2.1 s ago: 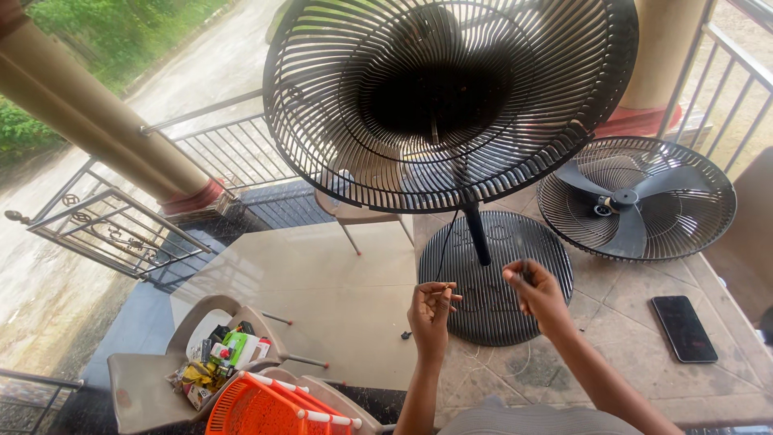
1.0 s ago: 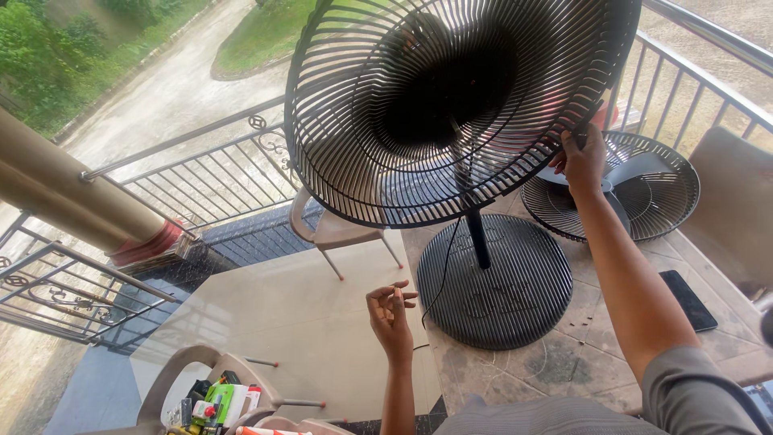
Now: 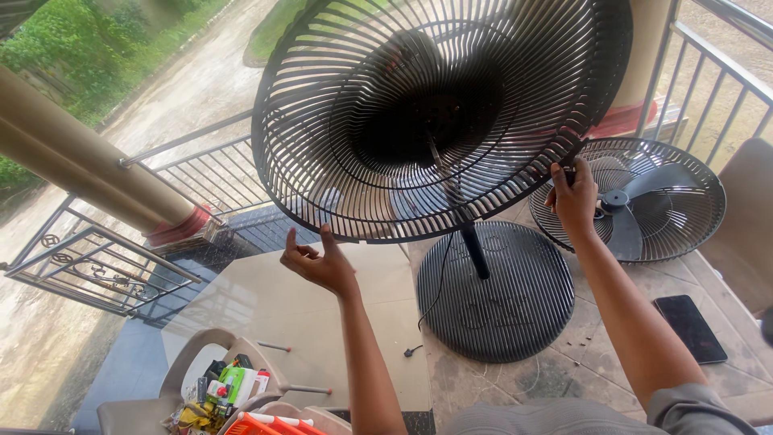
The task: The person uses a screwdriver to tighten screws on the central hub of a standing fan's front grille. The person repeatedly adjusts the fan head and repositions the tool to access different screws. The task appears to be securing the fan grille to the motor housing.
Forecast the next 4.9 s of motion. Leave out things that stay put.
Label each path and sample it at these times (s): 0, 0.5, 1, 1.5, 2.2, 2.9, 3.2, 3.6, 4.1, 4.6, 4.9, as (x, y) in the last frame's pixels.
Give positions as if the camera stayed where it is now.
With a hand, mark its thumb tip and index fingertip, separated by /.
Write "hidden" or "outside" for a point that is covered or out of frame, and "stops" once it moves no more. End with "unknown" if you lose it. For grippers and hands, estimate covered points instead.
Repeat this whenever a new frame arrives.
black-handled screwdriver: (569, 174) (560, 186) (488, 180) (436, 140) (448, 153) (481, 173) (484, 178) (491, 201) (482, 177) (487, 138) (482, 139)
left hand: (327, 226)/(300, 230) (303, 203)/(302, 203) (298, 206)/(297, 203) (294, 202)/(295, 201) (299, 207)/(299, 207) (321, 222)/(319, 229) (325, 235)/(312, 232) (347, 260)/(343, 242) (379, 238)/(380, 217) (433, 139)/(460, 147) (434, 135)/(446, 160)
right hand: (554, 164)/(558, 170) (546, 177)/(549, 183) (475, 181)/(463, 183) (427, 145)/(429, 156) (447, 161)/(448, 161) (473, 172)/(479, 167) (477, 183)/(477, 182) (487, 209)/(482, 193) (482, 184)/(478, 172) (481, 152)/(485, 125) (478, 156)/(481, 128)

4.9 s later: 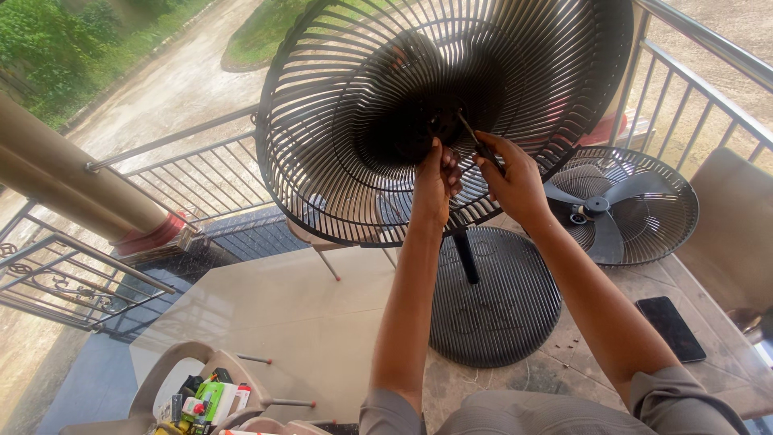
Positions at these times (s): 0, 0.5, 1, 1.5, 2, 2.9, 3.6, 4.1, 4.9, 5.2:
black standing fan with rear grille: (432, 121) (431, 122) (418, 115) (398, 114) (412, 119) (423, 122) (424, 125) (425, 124) stops
black-handled screwdriver: (481, 144) (481, 142) (473, 148) (464, 127) (468, 128) (466, 120) (472, 130) (465, 124) stops
left hand: (433, 140)/(444, 165) (436, 140)/(444, 164) (439, 138)/(444, 160) (437, 143)/(438, 165) (441, 143)/(442, 164) (441, 145)/(444, 167) (440, 152)/(443, 171) stops
right hand: (478, 160)/(480, 134) (478, 156)/(481, 131) (484, 142)/(452, 140) (465, 140)/(473, 124) (481, 129)/(471, 124) (480, 144)/(475, 111) (479, 140)/(477, 140) (486, 149)/(475, 117) (465, 140)/(466, 138) (484, 159)/(476, 115)

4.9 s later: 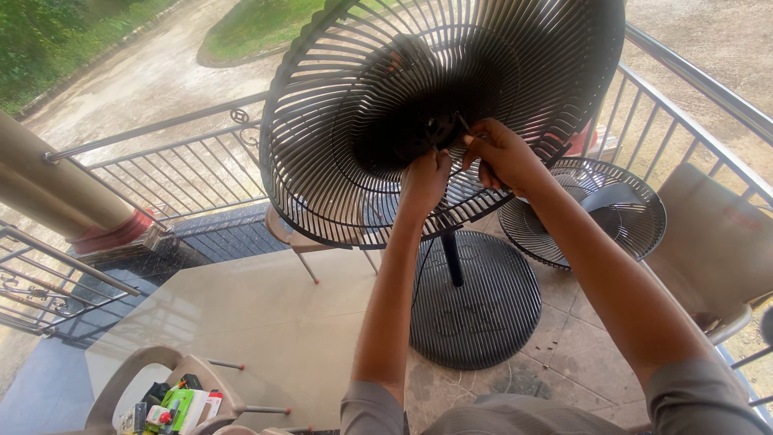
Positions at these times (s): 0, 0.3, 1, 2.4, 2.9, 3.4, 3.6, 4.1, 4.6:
black-handled screwdriver: (469, 129) (468, 123) (469, 121) (485, 158) (488, 140) (485, 137) (480, 131) (485, 140) (479, 129)
right hand: (469, 141)/(468, 138) (485, 160)/(480, 117) (488, 140)/(473, 110) (488, 142)/(468, 149) (482, 146)/(488, 136) (489, 150)/(493, 121) (501, 153)/(483, 126) (486, 144)/(490, 135) (497, 145)/(489, 126)

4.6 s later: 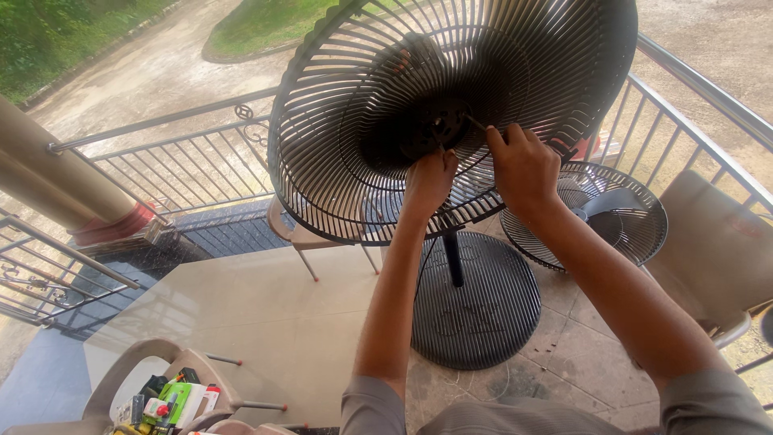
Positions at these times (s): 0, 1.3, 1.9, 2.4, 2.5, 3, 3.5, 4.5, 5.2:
black-handled screwdriver: (484, 129) (476, 125) (492, 148) (497, 148) (497, 143) (500, 152) (496, 154) (500, 151) (495, 146)
left hand: (450, 151)/(446, 175) (465, 159)/(488, 170) (473, 132)/(475, 129) (477, 134)/(496, 134) (483, 135)/(499, 138) (480, 138)/(497, 133) (478, 140)/(491, 136) (480, 138)/(494, 135) (435, 149)/(450, 150)
right hand: (502, 146)/(494, 127) (485, 157)/(489, 122) (489, 159)/(509, 140) (503, 178)/(514, 145) (514, 176)/(505, 146) (511, 176)/(512, 154) (511, 176)/(510, 159) (507, 182)/(513, 164) (499, 184)/(509, 160)

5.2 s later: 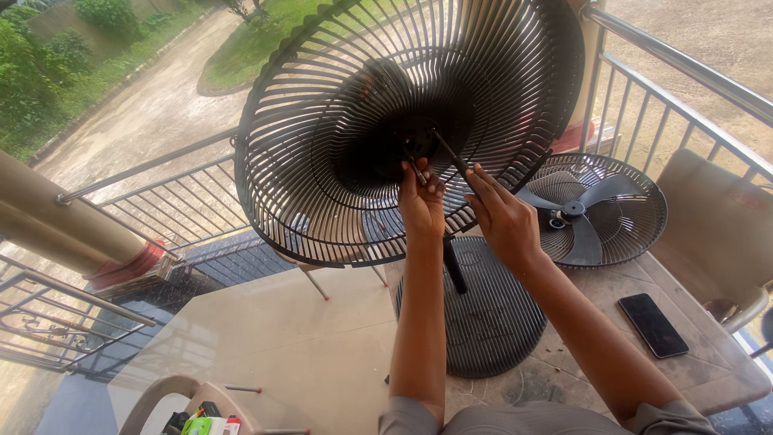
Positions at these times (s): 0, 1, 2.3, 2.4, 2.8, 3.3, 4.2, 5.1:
black-handled screwdriver: (457, 160) (465, 171) (459, 150) (459, 149) (455, 153) (454, 157) (575, 170) (467, 163)
left hand: (404, 167)/(418, 166) (418, 189)/(427, 178) (434, 151)/(443, 140) (431, 152)/(440, 138) (421, 148)/(430, 133) (423, 138)/(434, 151) (435, 133)/(440, 163) (429, 148)/(435, 143)
right hand: (466, 196)/(472, 171) (468, 194)/(472, 168) (473, 185)/(470, 164) (478, 181)/(469, 159) (472, 183)/(462, 177) (474, 188)/(464, 182) (591, 173)/(597, 167) (486, 182)/(488, 179)

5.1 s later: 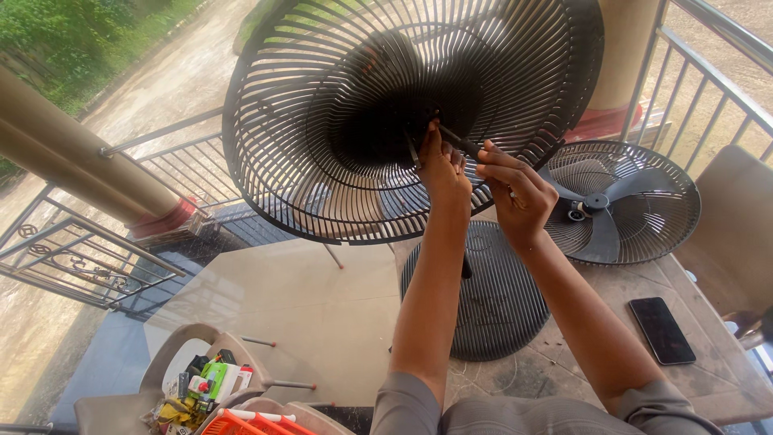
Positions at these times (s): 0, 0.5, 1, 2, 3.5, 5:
black-handled screwdriver: (463, 145) (464, 138) (458, 140) (459, 149) (452, 149) (446, 148)
left hand: (433, 126)/(440, 121) (434, 126)/(442, 120) (436, 116)/(446, 123) (442, 128)/(454, 127) (422, 111)/(429, 121) (428, 110)/(436, 120)
right hand: (482, 167)/(482, 164) (480, 162)/(481, 159) (467, 173)/(462, 173) (466, 191)/(463, 170) (467, 180)/(450, 174) (460, 173)/(472, 156)

